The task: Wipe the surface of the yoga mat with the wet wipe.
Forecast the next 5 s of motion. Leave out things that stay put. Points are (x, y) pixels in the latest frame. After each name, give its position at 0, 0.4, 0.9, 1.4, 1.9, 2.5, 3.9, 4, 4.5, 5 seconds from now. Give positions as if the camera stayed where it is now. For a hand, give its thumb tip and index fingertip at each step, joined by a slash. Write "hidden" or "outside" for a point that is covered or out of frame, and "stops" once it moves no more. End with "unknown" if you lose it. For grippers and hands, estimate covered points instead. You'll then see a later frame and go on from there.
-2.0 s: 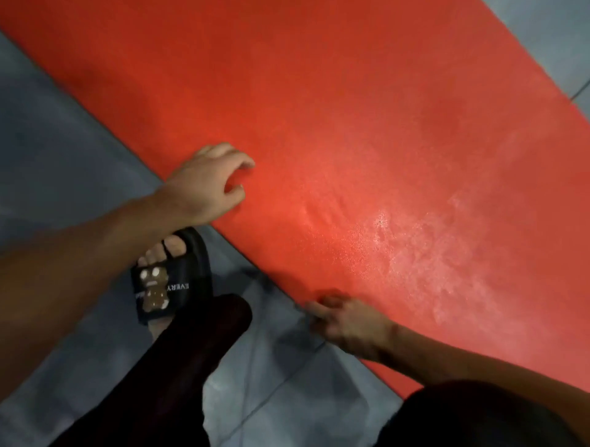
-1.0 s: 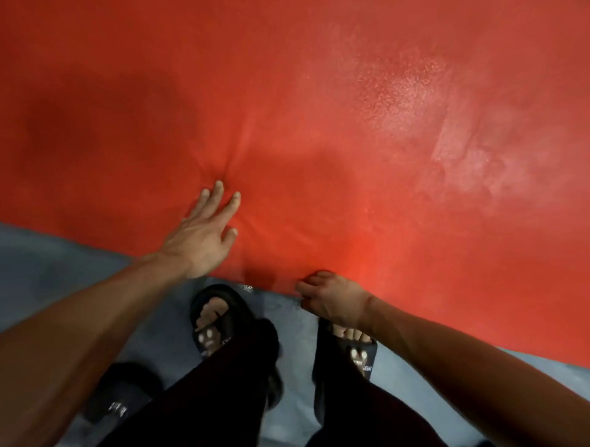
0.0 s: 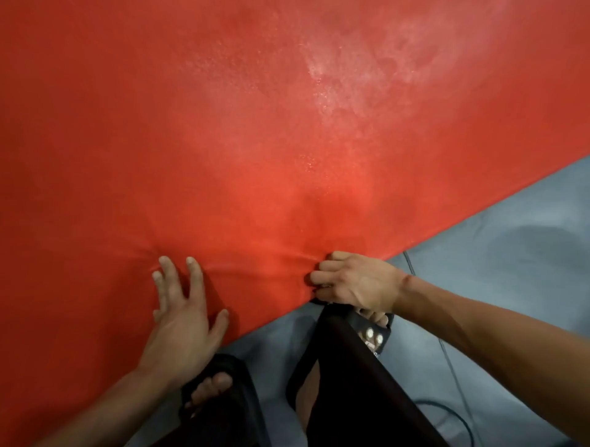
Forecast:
small white wet wipe: hidden (397, 250) (335, 268) (305, 290) (331, 267) (395, 206) (366, 216) (359, 208) (323, 139) (280, 63)
left hand: (225, 307)/(188, 258) (247, 237)/(229, 185) (251, 244)/(230, 187) (252, 244)/(232, 187) (252, 243)/(231, 186) (252, 244)/(231, 187) (134, 87)/(95, 51) (137, 89)/(94, 51) (135, 87)/(92, 45) (133, 86)/(92, 45)
right hand: (325, 294)/(325, 299) (404, 254)/(401, 248) (343, 277)/(340, 273) (321, 298)/(318, 300) (344, 273)/(343, 273) (402, 206)/(399, 204) (375, 223)/(365, 220) (367, 209)/(359, 208) (332, 142)/(323, 138) (290, 63)/(283, 61)

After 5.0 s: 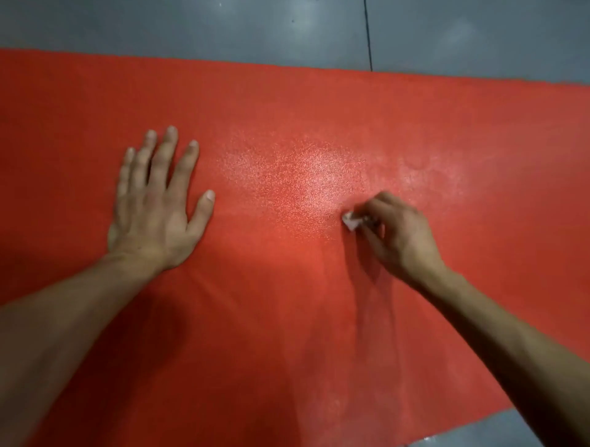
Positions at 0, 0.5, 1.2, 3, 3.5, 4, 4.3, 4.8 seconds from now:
small white wet wipe: (352, 221) (341, 168) (354, 171) hidden (327, 35) (310, 69) (322, 154) (332, 197)
right hand: (361, 225)/(355, 221) (346, 168)/(339, 167) (364, 179)/(354, 171) unknown

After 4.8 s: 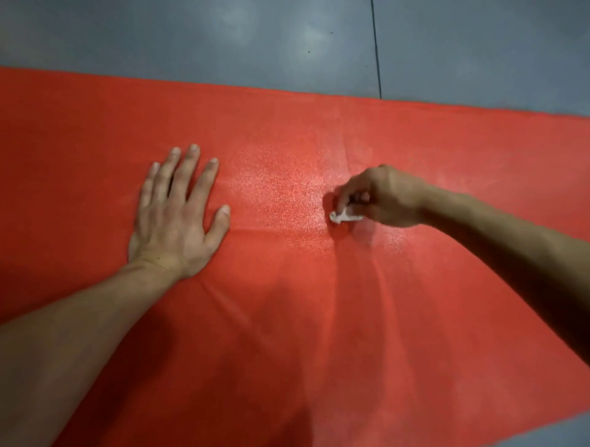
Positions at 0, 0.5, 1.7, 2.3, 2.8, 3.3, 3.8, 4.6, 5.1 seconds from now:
small white wet wipe: (344, 217) (342, 257) (345, 316) (350, 406) outside outside outside outside outside
left hand: (221, 204)/(205, 157) (222, 203)/(205, 157) (223, 207)/(206, 160) (224, 209)/(206, 163) (234, 311)/(231, 268) outside outside outside outside
right hand: (350, 215)/(341, 215) (351, 254)/(342, 257) (352, 313)/(346, 313) (357, 404)/(348, 408) outside outside outside outside outside

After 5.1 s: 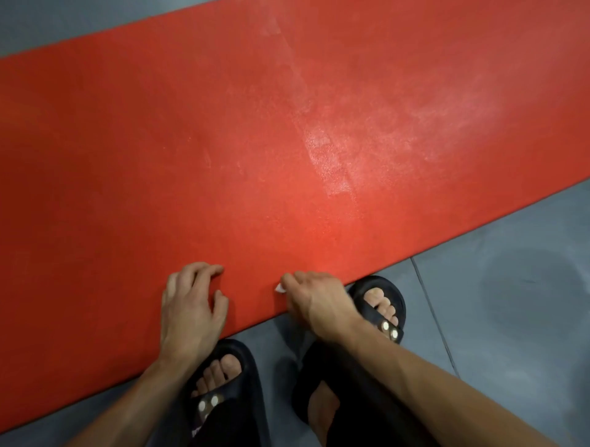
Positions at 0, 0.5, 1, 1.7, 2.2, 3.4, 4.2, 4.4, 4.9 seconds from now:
small white wet wipe: (280, 288) (324, 271) (320, 231) (318, 221) (323, 213) (263, 99) (253, 66) (271, 96) (265, 86)
left hand: (218, 293)/(217, 272) (225, 270)/(226, 248) (219, 264)/(221, 242) (221, 261)/(222, 241) (206, 228)/(207, 212) (178, 150)/(170, 153) stops
right hand: (291, 295)/(293, 295) (336, 283)/(325, 275) (335, 240)/(320, 235) (325, 225)/(318, 221) (331, 211)/(322, 213) (266, 92)/(274, 101) (259, 61)/(262, 67) (275, 90)/(284, 96) (269, 79)/(276, 85)

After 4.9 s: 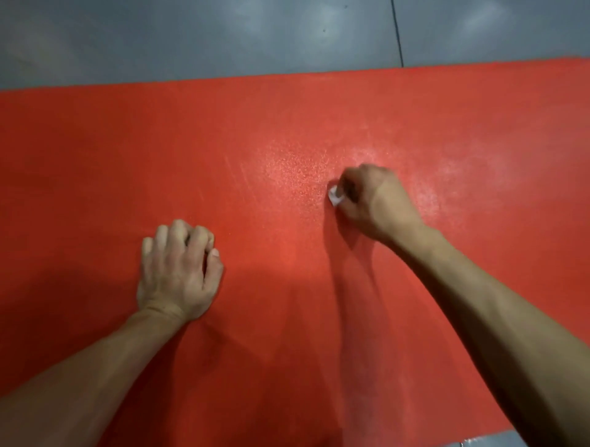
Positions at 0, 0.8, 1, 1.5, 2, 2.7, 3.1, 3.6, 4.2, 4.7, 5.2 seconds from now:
small white wet wipe: (336, 195) (320, 140) (312, 119) (306, 97) (340, 72) (310, 65) (275, 60) (287, 147) (282, 125) (285, 156) (294, 204)
right hand: (343, 189)/(350, 198) (329, 135)/(332, 139) (320, 116)/(323, 117) (309, 98)/(313, 99) (331, 69)/(341, 80) (304, 63)/(322, 66) (268, 59)/(278, 66) (283, 150)/(289, 148) (276, 129)/(288, 124) (281, 154)/(291, 151) (297, 198)/(299, 194)

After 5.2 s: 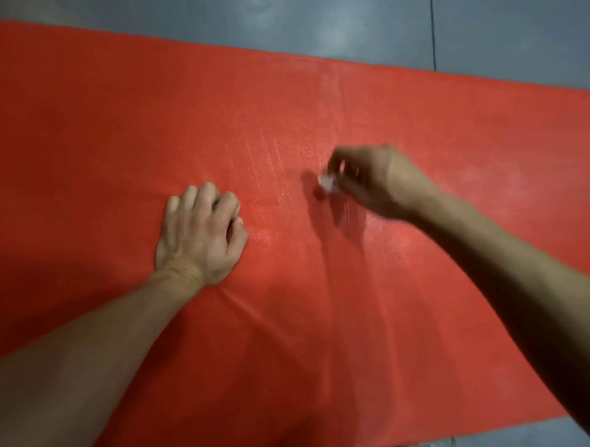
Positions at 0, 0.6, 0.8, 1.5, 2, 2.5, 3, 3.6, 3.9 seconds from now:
small white wet wipe: (327, 182) (332, 209) (330, 226) (342, 373) (354, 388) (357, 434) (347, 446) outside outside
left hand: (236, 218)/(226, 215) (237, 216)/(225, 213) (236, 217)/(226, 212) (236, 217)/(225, 214) (237, 217)/(227, 212) (238, 219)/(228, 214) (238, 220)/(228, 213) (232, 256)/(227, 246) (203, 413)/(208, 421)
right hand: (333, 176)/(332, 174) (337, 211)/(334, 201) (337, 231)/(329, 220) (349, 386)/(342, 374) (366, 417)/(351, 399) outside/(357, 444) outside outside outside

